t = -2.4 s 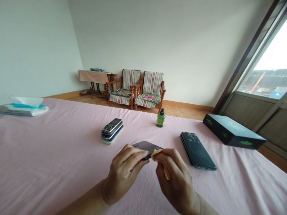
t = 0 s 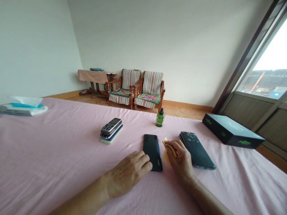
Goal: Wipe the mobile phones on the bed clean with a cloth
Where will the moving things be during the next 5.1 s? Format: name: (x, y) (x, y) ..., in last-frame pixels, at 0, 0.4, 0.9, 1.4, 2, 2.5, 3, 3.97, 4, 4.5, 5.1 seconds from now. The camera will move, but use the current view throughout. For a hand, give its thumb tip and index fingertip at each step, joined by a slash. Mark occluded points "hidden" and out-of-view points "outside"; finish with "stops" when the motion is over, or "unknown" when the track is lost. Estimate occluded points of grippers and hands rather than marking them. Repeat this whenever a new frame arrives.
small yellow cloth: (167, 148) (152, 154) (153, 148) (153, 137) (150, 136) (149, 144) (144, 141) stops
left hand: (145, 170)/(149, 173) (138, 165)/(147, 166) (139, 166)/(147, 166) (140, 167)/(148, 167) stops
right hand: (168, 146)/(164, 144) (160, 160)/(150, 159) (158, 152)/(150, 152) (155, 139)/(151, 142) (153, 139)/(149, 142) (153, 150)/(146, 150) (147, 148)/(142, 148) (150, 145)/(142, 145) (150, 145)/(142, 144) (150, 144)/(143, 142) (151, 144)/(142, 142)

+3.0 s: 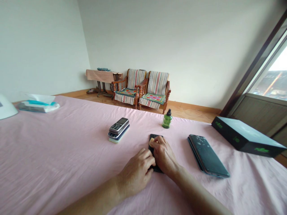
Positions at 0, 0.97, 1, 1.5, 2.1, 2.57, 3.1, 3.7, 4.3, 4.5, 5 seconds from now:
dark blue smartphone: (155, 153) (155, 153) (155, 153) (156, 154) (156, 153) (155, 154) (157, 154) (160, 155) (167, 168) (166, 170) (165, 165)
small yellow cloth: (152, 142) (152, 144) (152, 144) (153, 143) (153, 142) (150, 149) (160, 153) (165, 168) (172, 154) (171, 155) (164, 147)
left hand: (149, 170)/(156, 171) (150, 170)/(157, 170) (150, 170)/(157, 170) (150, 171)/(157, 170) (148, 171)/(157, 170) (139, 157)/(149, 150) (146, 161)/(152, 158) (156, 167)/(158, 157) (161, 183)/(162, 178) (160, 187)/(161, 178) (159, 190)/(160, 178)
right hand: (155, 149)/(149, 148) (158, 147)/(149, 146) (158, 146)/(149, 145) (158, 145)/(150, 143) (159, 146)/(149, 143) (157, 153)/(145, 152) (168, 162)/(155, 158) (171, 173)/(160, 176) (177, 159)/(167, 156) (177, 161)/(166, 155) (170, 151)/(159, 148)

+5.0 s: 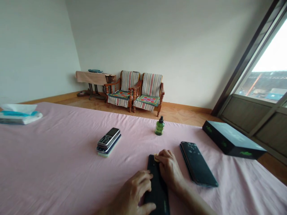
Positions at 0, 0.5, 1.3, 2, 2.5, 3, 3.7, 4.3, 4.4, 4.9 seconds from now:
dark blue smartphone: (157, 181) (158, 182) (158, 187) (158, 189) (159, 189) (159, 189) (159, 181) (159, 190) stops
small yellow cloth: (157, 158) (155, 158) (151, 163) (151, 164) (155, 171) (157, 171) (159, 161) (158, 170) stops
left hand: (151, 210)/(152, 197) outside/(154, 199) outside/(154, 199) outside/(155, 199) outside/(155, 201) outside/(156, 202) (152, 208)/(154, 199) (148, 210)/(156, 200) (149, 208)/(156, 200) (150, 206)/(155, 201)
right hand: (163, 162)/(152, 160) (159, 157)/(151, 160) (156, 161)/(148, 166) (157, 166)/(151, 172) (161, 174)/(154, 179) (162, 173)/(154, 178) (166, 167)/(154, 160) (163, 171)/(155, 173) (162, 173)/(155, 177) (162, 172)/(154, 173)

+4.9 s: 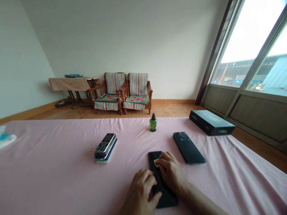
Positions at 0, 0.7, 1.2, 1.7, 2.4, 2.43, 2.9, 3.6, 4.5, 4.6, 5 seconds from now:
dark blue smartphone: (160, 178) (160, 175) (161, 176) (161, 177) (162, 177) (162, 177) (162, 177) (162, 178) (160, 168) (161, 172) (162, 175)
small yellow cloth: (157, 163) (157, 160) (156, 153) (158, 160) (152, 153) (153, 153) (154, 152) (157, 164) (154, 182) (155, 190) (162, 158)
left hand: (155, 195)/(158, 189) (153, 191)/(157, 188) (153, 190)/(157, 188) (154, 191)/(159, 188) (154, 192)/(158, 189) (154, 193)/(159, 188) (154, 192)/(159, 189) (155, 193)/(159, 189) (154, 198)/(156, 164) (156, 203)/(156, 166) (157, 208)/(159, 175)
right hand: (161, 163)/(154, 166) (163, 164)/(155, 165) (159, 154)/(152, 156) (163, 162)/(155, 163) (155, 152)/(150, 153) (156, 151)/(150, 153) (157, 151)/(152, 153) (164, 167)/(155, 171) (156, 188)/(154, 191) (156, 192)/(157, 195) (164, 160)/(159, 163)

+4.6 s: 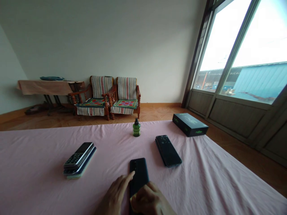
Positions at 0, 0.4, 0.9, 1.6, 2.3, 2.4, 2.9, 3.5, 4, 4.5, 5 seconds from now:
dark blue smartphone: (139, 180) (141, 184) (140, 186) (141, 186) (126, 185) (127, 185) (128, 185) (142, 172) (144, 159) (154, 173) (151, 167)
small yellow cloth: (132, 201) (141, 165) (143, 174) (147, 189) (144, 183) (144, 182) (155, 175) (182, 155) stops
left hand: outside/(135, 174) outside/(137, 184) outside/(137, 183) outside/(140, 187) (127, 182)/(129, 178) (127, 180)/(130, 179) (126, 179)/(129, 180) (141, 167)/(142, 170) (144, 153)/(144, 155) (158, 164)/(157, 154) (152, 178)/(150, 153)
right hand: (133, 203)/(133, 206) (143, 167)/(139, 171) (145, 180)/(137, 177) (143, 179)/(141, 186) (139, 169)/(138, 176) (140, 168)/(139, 176) (151, 164)/(149, 167) (181, 146)/(179, 147) stops

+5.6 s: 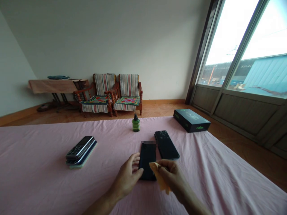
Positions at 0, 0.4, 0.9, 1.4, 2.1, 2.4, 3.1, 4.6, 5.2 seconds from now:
dark blue smartphone: (148, 160) (147, 161) (145, 160) (146, 163) (159, 152) (165, 145) (166, 145) (159, 146) (159, 146)
small yellow cloth: (159, 177) (160, 174) (161, 172) (160, 176) (172, 164) (179, 150) (177, 149) (156, 153) (140, 160)
left hand: (144, 170)/(141, 154) (142, 167)/(140, 156) (142, 162)/(142, 158) (143, 166)/(141, 164) (156, 157)/(154, 155) (162, 144)/(162, 144) (165, 151)/(161, 149) (128, 184)/(132, 182) (83, 151)/(74, 142)
right hand: (155, 167)/(152, 170) (156, 162)/(153, 165) (158, 160)/(155, 162) (158, 164)/(155, 167) (170, 153)/(167, 155) (176, 143)/(175, 144) (175, 141)/(173, 141) (157, 155)/(154, 152) (139, 161)/(137, 161)

